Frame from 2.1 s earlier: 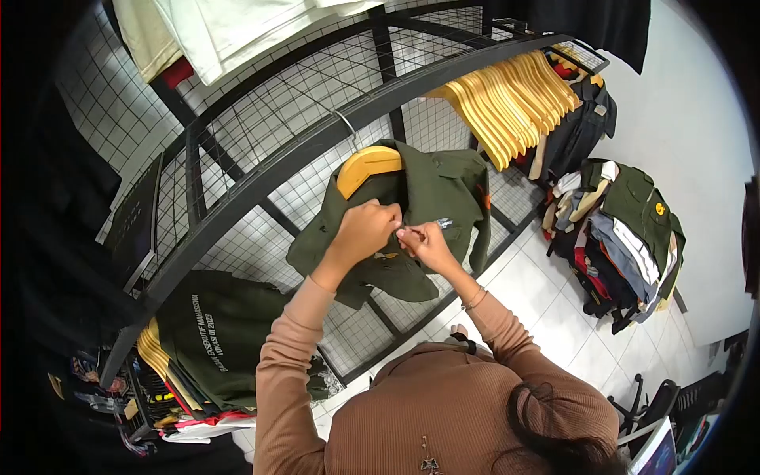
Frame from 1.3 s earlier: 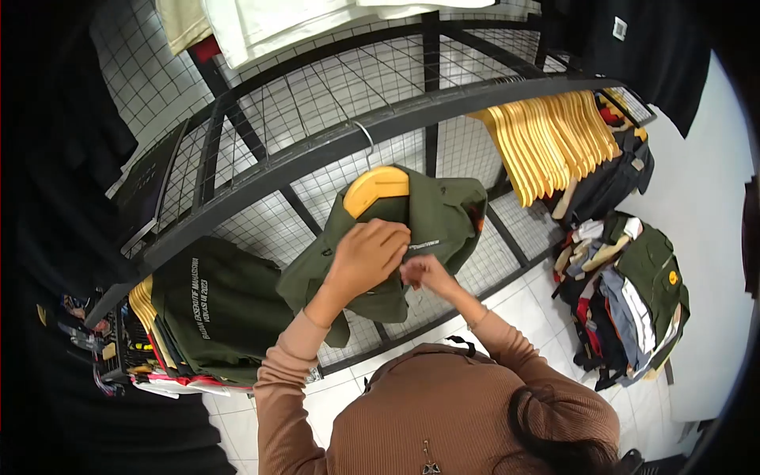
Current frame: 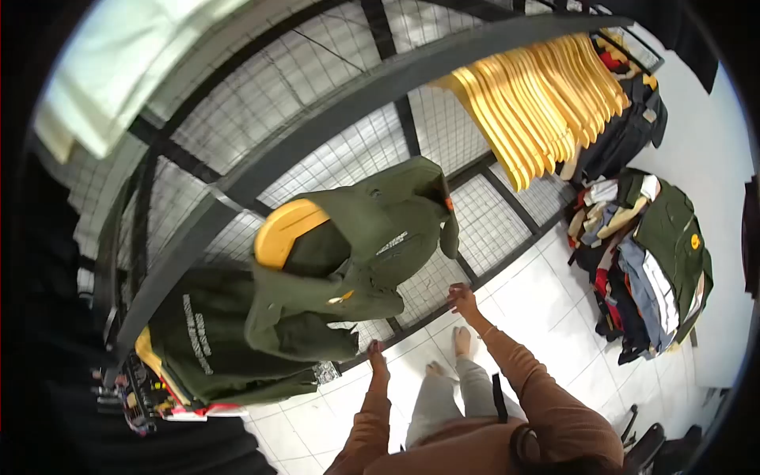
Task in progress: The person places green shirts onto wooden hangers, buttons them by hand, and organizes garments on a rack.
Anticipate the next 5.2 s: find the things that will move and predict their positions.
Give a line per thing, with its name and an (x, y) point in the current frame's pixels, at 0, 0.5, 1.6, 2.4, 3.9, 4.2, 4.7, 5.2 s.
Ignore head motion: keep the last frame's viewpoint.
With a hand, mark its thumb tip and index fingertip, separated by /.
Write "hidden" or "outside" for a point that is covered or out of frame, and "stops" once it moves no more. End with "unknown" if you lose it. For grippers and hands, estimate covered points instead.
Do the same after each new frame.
olive green button-up shirt: (350, 261) (325, 255) (355, 271) (367, 269) (357, 268) (345, 272) (357, 260) (354, 264)
left hand: (371, 336)/(369, 333) (366, 318)/(375, 305) (346, 363)/(335, 350) (294, 343)/(290, 300) (276, 361)/(276, 303) (281, 343)/(274, 292) (264, 307)/(255, 279) (233, 248)/(226, 234)
right hand: (448, 288)/(447, 286) (446, 261)/(436, 265) (485, 361)/(480, 363) (317, 362)/(315, 333) (392, 295)/(410, 280) (389, 199)/(415, 167) (402, 164)/(406, 149) (452, 208)/(432, 197)

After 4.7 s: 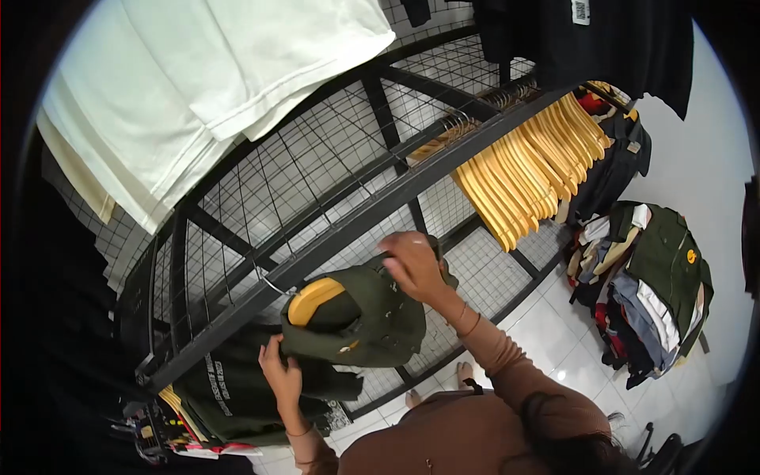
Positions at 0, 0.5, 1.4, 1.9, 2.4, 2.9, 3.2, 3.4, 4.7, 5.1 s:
olive green button-up shirt: (368, 321) (366, 323) (374, 325) (347, 358) (355, 338) (358, 341) (356, 342) (355, 343) (361, 350) (363, 347)
wooden hanger: (312, 297) (303, 290) (310, 299) (304, 300) (305, 303) (310, 307) (312, 315) (312, 320) (325, 310) (321, 301)
left hand: (291, 360)/(282, 337) (260, 309)/(253, 297) (396, 380)/(336, 350) (350, 413)/(317, 359) (334, 424)/(309, 364) (332, 424)/(311, 362) (339, 417)/(316, 363) (345, 416)/(321, 363) (355, 412)/(329, 361) (348, 415)/(320, 360)
right hand: (403, 251)/(405, 236) (446, 277)/(430, 268) (365, 362)/(351, 337) (358, 374)/(351, 336) (393, 344)/(401, 330) (360, 313)/(375, 297) (385, 275)/(400, 250) (349, 275)/(354, 247) (351, 288)/(340, 258) (372, 326)/(380, 307)

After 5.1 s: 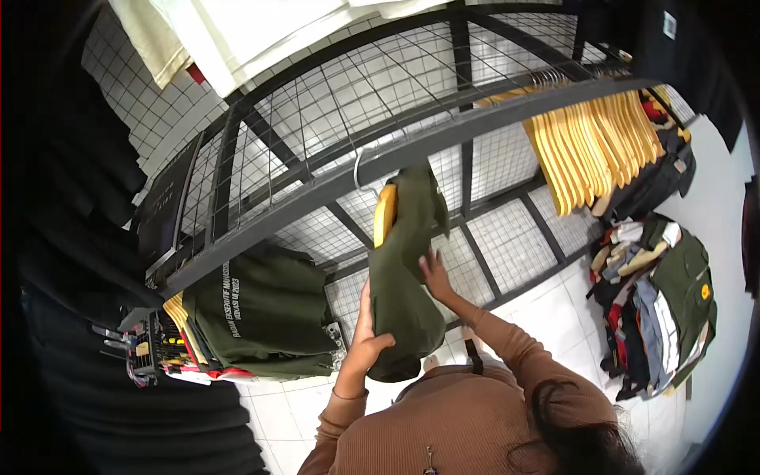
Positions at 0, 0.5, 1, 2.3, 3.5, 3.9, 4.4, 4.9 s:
olive green button-up shirt: (404, 279) (402, 270) (415, 280) (425, 257) (434, 245) (417, 239) (393, 281) (408, 263)
wooden hanger: (385, 214) (380, 204) (383, 202) (375, 232) (404, 212) (406, 192) (418, 200) (392, 193)
left hand: (392, 343)/(372, 277) (384, 342)/(372, 274) (393, 343)/(381, 276) (417, 350)/(382, 285) (478, 284)/(423, 246) (374, 239)/(362, 217) (354, 319)/(364, 268) (360, 336)/(372, 276)
right hand: (418, 258)/(428, 243) (382, 341)/(387, 323) (401, 335)/(405, 296) (401, 246)/(411, 205) (458, 214)/(456, 226) (484, 229)/(485, 217) (442, 253)/(477, 220) (408, 308)/(424, 295)

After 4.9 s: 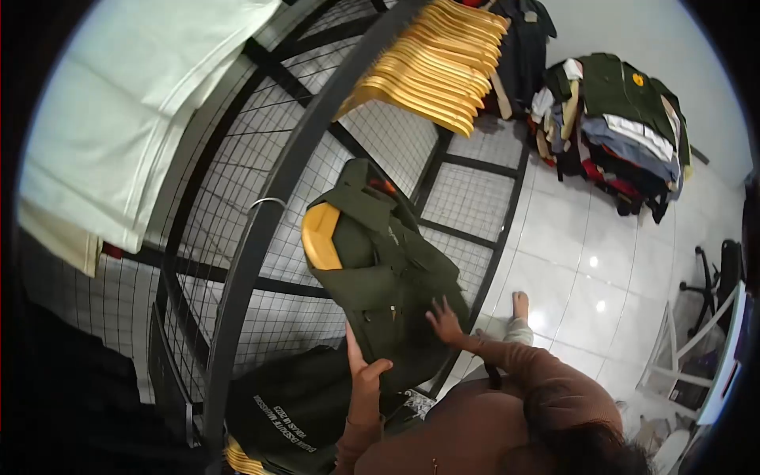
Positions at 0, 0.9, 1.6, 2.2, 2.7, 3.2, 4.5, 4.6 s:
olive green button-up shirt: (386, 279) (376, 282) (346, 275) (360, 299) (367, 291) (329, 297) (381, 285) (386, 282)
wooden hanger: (318, 234) (332, 233) (347, 233) (343, 238) (346, 214) (334, 231) stops
left hand: (388, 364)/(357, 310) (389, 363)/(361, 308) (297, 327)/(263, 337) (284, 287)/(270, 300) (306, 473)/(254, 428) (363, 339)/(301, 299) (372, 354)/(343, 295) (374, 355)/(345, 294)
right hand: (422, 315)/(426, 294) (386, 230)/(386, 197) (342, 155)/(336, 158) (349, 147)/(346, 159) (337, 157)/(344, 166) (365, 227)/(365, 186) (390, 249)/(388, 221) (390, 262)/(386, 240)

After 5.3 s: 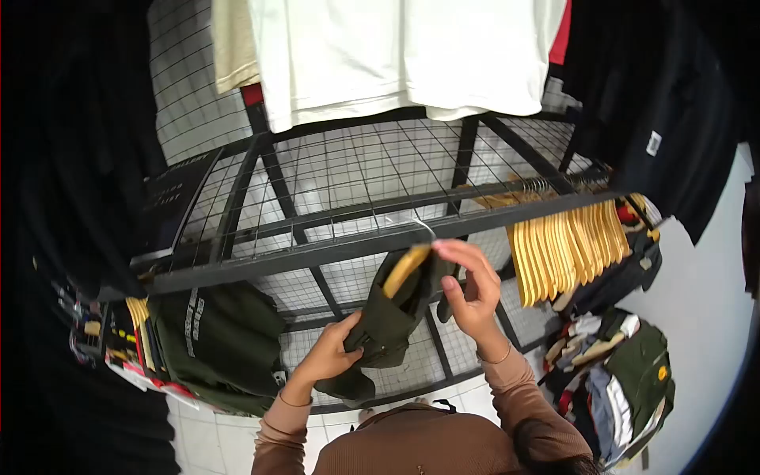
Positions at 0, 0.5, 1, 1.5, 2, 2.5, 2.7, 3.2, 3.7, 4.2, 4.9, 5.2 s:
olive green button-up shirt: (386, 321) (417, 366) (380, 385) (264, 358) (202, 346) (197, 349) (194, 348) (229, 337) stops
wooden hanger: (405, 268) (432, 324) (388, 343) (251, 312) (195, 304) (159, 297) (149, 301) hidden hidden hidden hidden hidden
left hand: (363, 349)/(371, 313) (379, 395)/(392, 367) (339, 407)/(350, 384) (234, 364)/(223, 344) (223, 418)/(214, 404) (189, 394)/(167, 387) (185, 372)/(162, 365) (311, 420)/(314, 404) (440, 388)/(436, 373) (573, 376)/(575, 363) (609, 359)/(605, 356) (612, 355)/(609, 353)
right hand: (445, 277)/(441, 245) (478, 298)/(404, 307) (397, 353)/(370, 340) (242, 320)/(231, 305) (158, 291)/(155, 281) (154, 285)/(155, 272) (149, 295)/(152, 280) (464, 444)/(472, 444) outside outside (631, 437)/(628, 443) (634, 433)/(632, 438)

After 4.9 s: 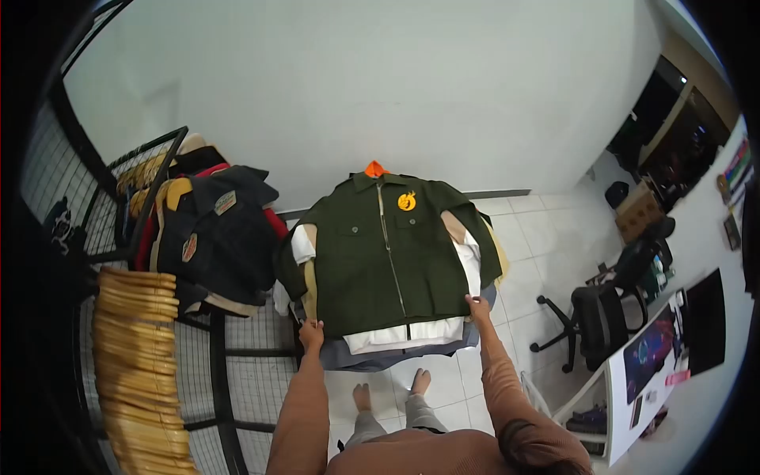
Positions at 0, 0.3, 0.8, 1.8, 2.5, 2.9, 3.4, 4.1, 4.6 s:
green zip jacket with yellow logo: (386, 252) (388, 251) (405, 264) (397, 268) (394, 269) (405, 276) (427, 340) outside outside
left hand: (321, 321)/(316, 323) (317, 318)/(312, 320) (317, 328)/(312, 326) (382, 211)/(373, 197) (363, 231)/(362, 218) (368, 239)/(375, 216) (395, 369)/(409, 332) outside unknown
right hand: (465, 296)/(473, 295) (462, 297)/(467, 295) (490, 304)/(484, 295) (415, 277)/(419, 267) (404, 275)/(415, 272) (417, 246)/(429, 228) (494, 286)/(485, 266) outside outside

